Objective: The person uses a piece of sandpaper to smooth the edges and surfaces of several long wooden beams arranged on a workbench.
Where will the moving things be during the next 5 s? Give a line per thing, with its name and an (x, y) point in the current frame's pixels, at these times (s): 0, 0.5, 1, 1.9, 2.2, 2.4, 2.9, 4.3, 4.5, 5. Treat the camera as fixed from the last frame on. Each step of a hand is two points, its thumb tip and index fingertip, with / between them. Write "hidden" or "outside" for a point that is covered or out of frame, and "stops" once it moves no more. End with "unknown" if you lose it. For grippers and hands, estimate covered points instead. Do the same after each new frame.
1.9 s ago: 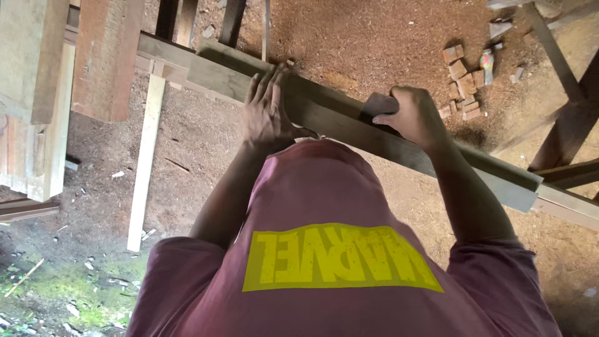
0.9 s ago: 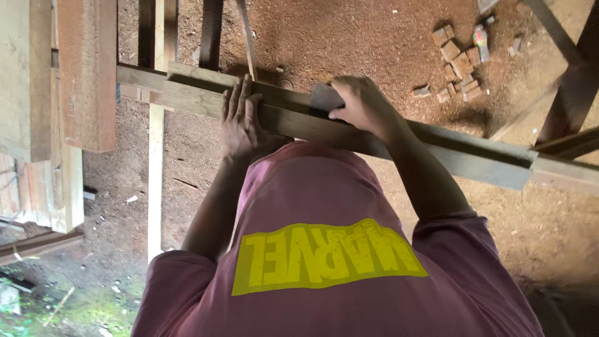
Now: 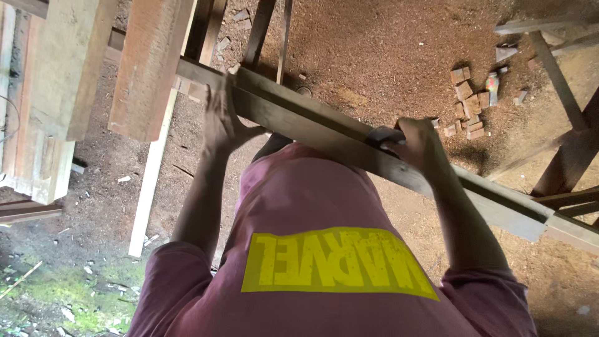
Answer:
dark piece of sandpaper: (384, 139) (277, 85) (272, 82) (349, 111) (311, 103) (289, 93) (392, 130) (403, 141) (374, 126) (485, 178)
long grooved wooden beam: (386, 152) (392, 157) (397, 162) (411, 159) (415, 166) (419, 162) (414, 157) (328, 130) stops
left hand: (272, 131)/(224, 71) (275, 127)/(236, 77) (281, 133)/(259, 88) (280, 132)/(260, 88) (285, 137)/(262, 90) (284, 128)/(268, 89) (276, 128)/(245, 72) (276, 59)/(254, 50) (275, 57)/(253, 55) (269, 58)/(255, 62)
right hand: (378, 138)/(391, 135) (286, 100)/(297, 86) (278, 98)/(291, 84) (340, 121)/(357, 109) (306, 110)/(320, 100) (296, 105)/(307, 87) (387, 135)/(405, 131) (401, 148)/(413, 139) (375, 131)/(386, 126) (481, 174)/(488, 175)

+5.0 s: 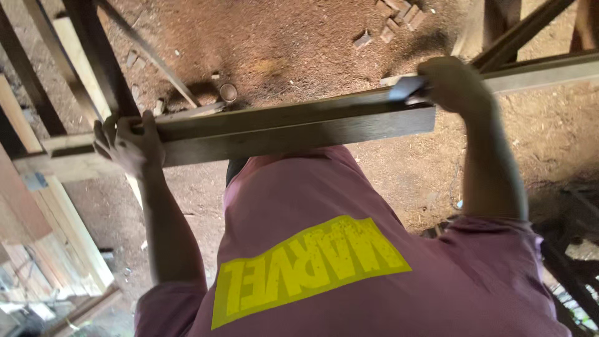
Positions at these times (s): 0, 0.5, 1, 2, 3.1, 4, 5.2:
dark piece of sandpaper: (408, 90) (353, 89) (272, 102) (341, 97) (310, 109) (301, 109) (277, 112)
long grooved wooden beam: (245, 134) (247, 126) (251, 121) (160, 150) (151, 149) (145, 144) (149, 147)
left hand: (149, 113)/(141, 124) (147, 107)/(138, 118) (154, 102)/(146, 116) (235, 115)/(211, 112) (250, 119)/(219, 120) (248, 118)/(219, 118) (248, 113)/(217, 120)
right hand: (402, 89)/(410, 85) (354, 94)/(364, 86) (285, 97)/(297, 91) (342, 107)/(350, 96) (320, 115)/(324, 98) (314, 115)/(316, 103) (293, 113)/(297, 102)

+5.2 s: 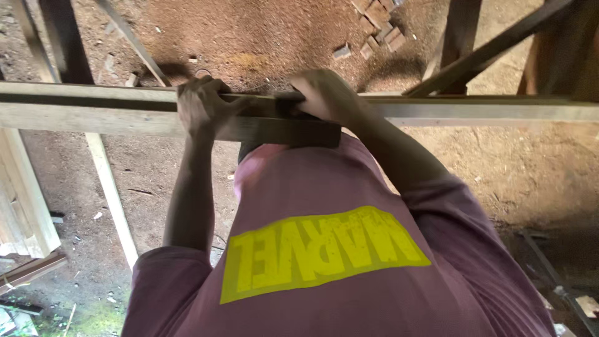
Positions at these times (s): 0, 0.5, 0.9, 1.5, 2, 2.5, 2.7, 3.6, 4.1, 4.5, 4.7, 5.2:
dark piece of sandpaper: (289, 104) (358, 83) (375, 78) (326, 96) (281, 128) (253, 135) (248, 137) (243, 131) (249, 130) (239, 132) (190, 120) (196, 121)
long grooved wooden beam: (150, 112) (154, 113) (151, 111) (142, 115) (158, 132) (163, 144) (168, 145) (208, 128) stops
left hand: (257, 99)/(225, 101) (260, 102)/(229, 101) (260, 101)/(228, 101) (256, 100)/(228, 94) (263, 161)/(242, 121) (238, 142)/(228, 135) (226, 137)/(233, 126) (182, 154)/(150, 99) stops
right hand: (304, 108)/(311, 98) (347, 97)/(351, 88) (360, 89)/(372, 79) (335, 91)/(342, 76) (283, 136)/(280, 115) (263, 167)/(258, 124) (260, 151)/(263, 131) (243, 126)/(245, 125) (246, 122)/(249, 119) (234, 123)/(237, 121) (201, 123)/(204, 117) (202, 123)/(205, 118)

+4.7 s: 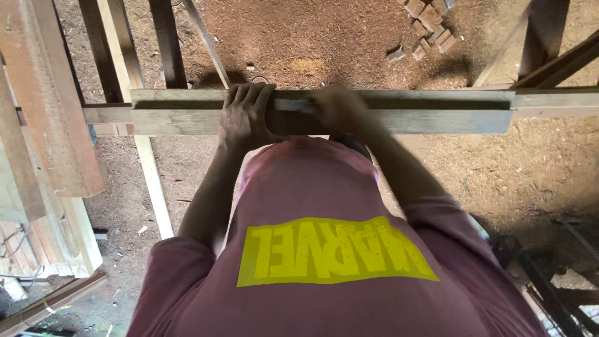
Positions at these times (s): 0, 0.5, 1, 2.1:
dark piece of sandpaper: (298, 108) (302, 109) (338, 115) (313, 110)
long grooved wooden beam: (321, 111) (321, 111) (321, 111) (340, 111)
left hand: (289, 139)/(271, 84) (293, 140)/(269, 84) (291, 138)/(270, 84) (221, 143)/(175, 82)
right hand: (309, 110)/(310, 104) (309, 110)/(311, 106) (332, 108)/(333, 107) (318, 112)/(329, 108)

